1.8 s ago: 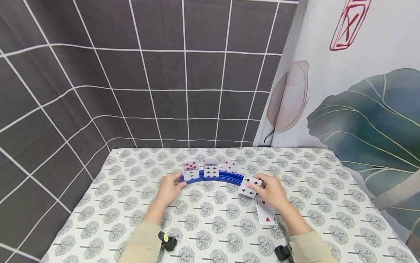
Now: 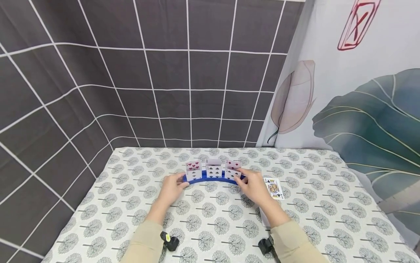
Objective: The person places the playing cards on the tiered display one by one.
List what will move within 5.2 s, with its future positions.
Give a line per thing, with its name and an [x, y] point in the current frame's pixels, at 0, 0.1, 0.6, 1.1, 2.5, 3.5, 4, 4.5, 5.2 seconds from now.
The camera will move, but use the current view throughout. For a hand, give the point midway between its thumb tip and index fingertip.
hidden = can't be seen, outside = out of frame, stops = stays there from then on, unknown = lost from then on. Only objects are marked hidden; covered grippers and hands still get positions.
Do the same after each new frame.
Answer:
black-suit face playing card: [273, 188] [273, 188] [273, 188] [273, 188] [273, 188] [275, 188] [273, 182] [270, 176] [264, 172]
right hand: [238, 175] [238, 175] [247, 183] [256, 184] [278, 184] [280, 184] [281, 178] [280, 174] [275, 171]

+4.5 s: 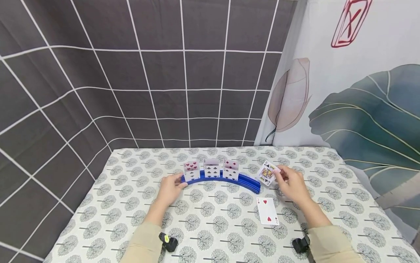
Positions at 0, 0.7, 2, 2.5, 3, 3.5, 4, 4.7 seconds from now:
black-suit face playing card: [267, 174] [261, 170] [256, 168] [255, 169] [253, 171] stops
right hand: [278, 172] [273, 169] [265, 166] [264, 167] [261, 169] [260, 170] [260, 173] [261, 181]

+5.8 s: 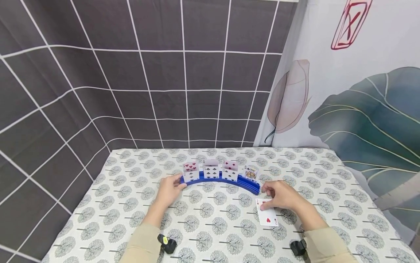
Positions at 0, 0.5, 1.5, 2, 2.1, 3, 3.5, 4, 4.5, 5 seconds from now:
two of hearts playing card: [266, 212] [266, 214] [260, 196] [258, 188] [258, 187] [254, 179] stops
right hand: [265, 203] [267, 208] [266, 196] [264, 190] [263, 188] [260, 182] stops

